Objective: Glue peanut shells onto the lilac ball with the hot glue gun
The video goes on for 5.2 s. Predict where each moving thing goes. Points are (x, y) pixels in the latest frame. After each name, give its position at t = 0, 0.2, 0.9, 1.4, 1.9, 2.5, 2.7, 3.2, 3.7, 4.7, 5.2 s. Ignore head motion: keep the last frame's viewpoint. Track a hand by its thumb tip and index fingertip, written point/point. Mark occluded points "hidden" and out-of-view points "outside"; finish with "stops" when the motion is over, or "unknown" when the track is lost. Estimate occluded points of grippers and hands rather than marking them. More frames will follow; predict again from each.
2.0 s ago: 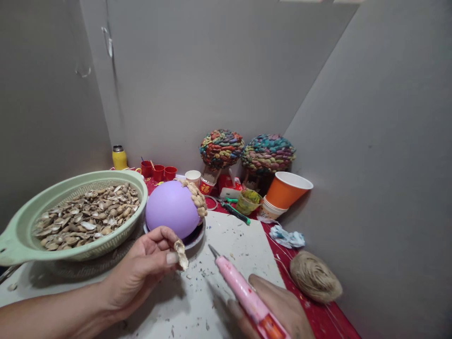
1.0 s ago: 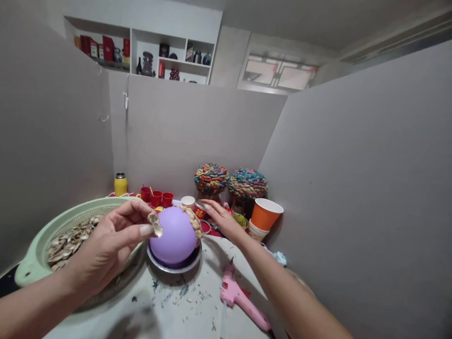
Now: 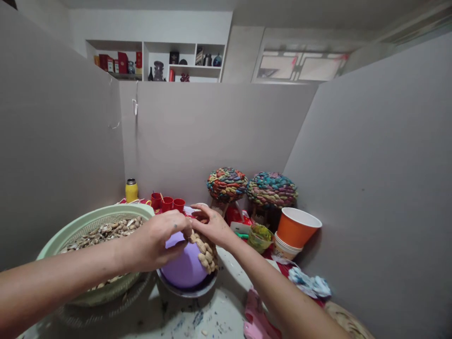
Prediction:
left hand: (184, 240)/(194, 243) (187, 246)/(197, 257) (200, 264)/(209, 274) (198, 261)/(206, 266) (192, 216)/(195, 213) (198, 230)/(202, 217) (198, 233)/(200, 218) (197, 237)/(201, 219) (197, 235)/(201, 220) (196, 228)/(202, 215) (197, 227)/(200, 217)
right hand: (188, 221)/(188, 208) (189, 215)/(190, 223) (190, 210)/(198, 227) (193, 211)/(202, 228) (196, 212)/(190, 217) (202, 253)/(198, 256) (199, 248)/(196, 251) (198, 252)/(194, 255) (195, 249)/(193, 256) (205, 260)/(203, 262) (200, 256)/(195, 258)

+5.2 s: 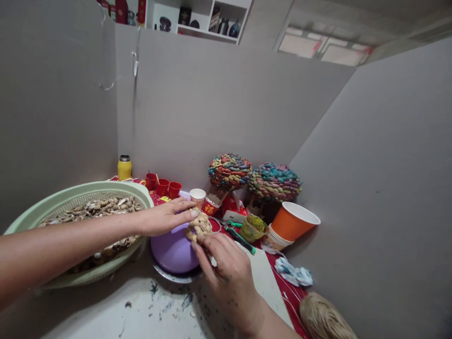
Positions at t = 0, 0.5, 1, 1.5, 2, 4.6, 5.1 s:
lilac ball partly covered with peanut shells: (177, 242) (177, 244) (177, 243) (177, 244) (177, 245) (179, 231) (177, 230)
right hand: (199, 245)/(193, 247) (200, 244)/(193, 246) (212, 248)/(205, 248) (196, 243)/(188, 240) (196, 245)/(185, 239) unknown

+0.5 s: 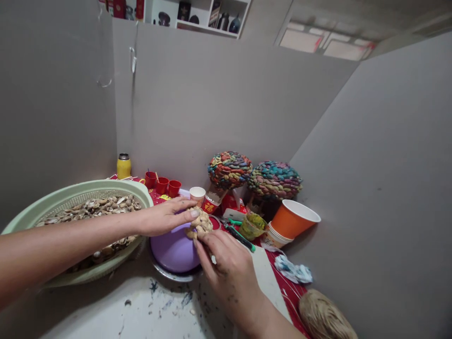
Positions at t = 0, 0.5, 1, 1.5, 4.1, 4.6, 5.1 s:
pink hot glue gun: hidden hidden hidden hidden hidden (363, 295) (237, 222)
lilac ball partly covered with peanut shells: (177, 242) (177, 241) (177, 242) (177, 243) (179, 230) stops
right hand: (200, 242)/(193, 245) (212, 247)/(205, 247) (196, 242)/(188, 238) (196, 244)/(184, 238) unknown

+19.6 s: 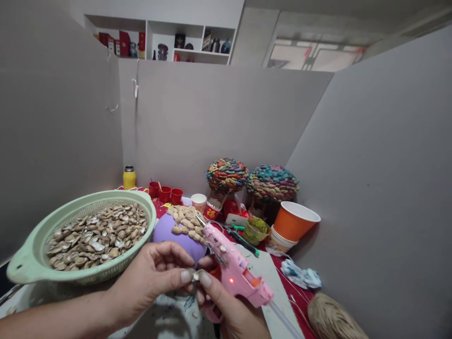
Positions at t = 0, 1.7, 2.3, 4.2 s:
pink hot glue gun: (230, 265) (229, 236) (230, 238) (228, 240)
lilac ball partly covered with peanut shells: (179, 235) (189, 241) stops
left hand: (194, 277)/(189, 267) (181, 225)/(181, 228) (182, 227)/(184, 229) (184, 229)/(184, 227)
right hand: (205, 268)/(198, 266) (213, 235)/(206, 225) (212, 235)/(207, 235) (212, 238)/(211, 244)

